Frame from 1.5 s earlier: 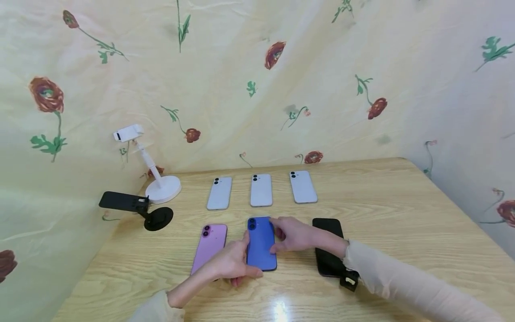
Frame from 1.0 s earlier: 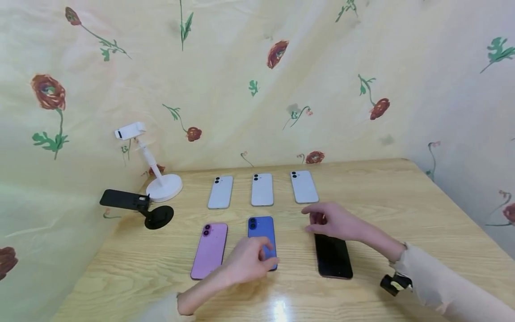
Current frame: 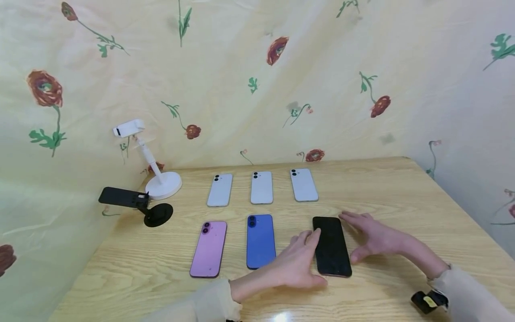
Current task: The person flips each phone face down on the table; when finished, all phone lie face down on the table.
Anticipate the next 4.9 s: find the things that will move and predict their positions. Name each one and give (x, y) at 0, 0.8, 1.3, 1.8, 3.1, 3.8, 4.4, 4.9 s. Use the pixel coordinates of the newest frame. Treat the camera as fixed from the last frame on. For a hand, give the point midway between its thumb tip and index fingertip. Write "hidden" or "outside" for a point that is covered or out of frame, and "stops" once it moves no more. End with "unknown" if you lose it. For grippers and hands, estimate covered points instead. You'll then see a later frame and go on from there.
left hand: (333, 254) (339, 255) (338, 257) (338, 257) (341, 257) (344, 251) stops
right hand: (353, 237) (353, 241) (352, 241) (352, 242) (351, 240) (348, 235) (343, 231) (341, 228)

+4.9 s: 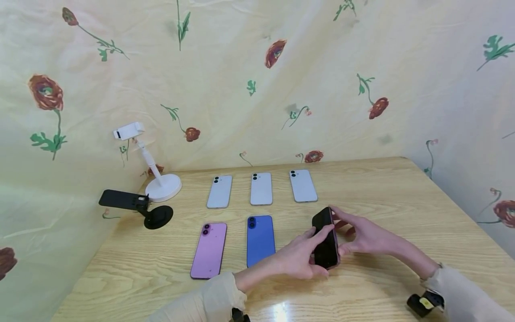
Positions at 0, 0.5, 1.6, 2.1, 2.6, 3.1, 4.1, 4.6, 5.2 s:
pink phone with black screen: (326, 238) (323, 237) (320, 238) (318, 238) (318, 238) (316, 237) (314, 238) stops
left hand: (340, 249) (337, 248) (334, 245) (332, 243) (331, 243) (328, 242) (326, 242) (323, 241) (321, 242)
right hand: (341, 228) (337, 228) (329, 226) (327, 226) (326, 228) (324, 229) (321, 229) stops

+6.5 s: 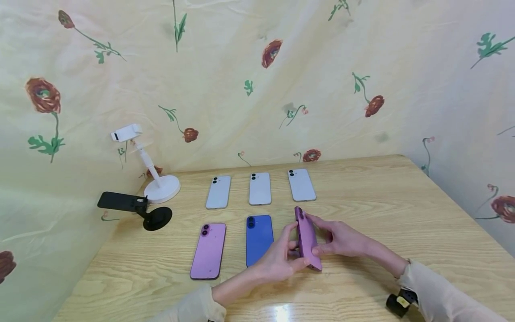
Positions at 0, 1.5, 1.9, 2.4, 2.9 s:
left hand: (313, 240) (312, 245) (314, 249) stops

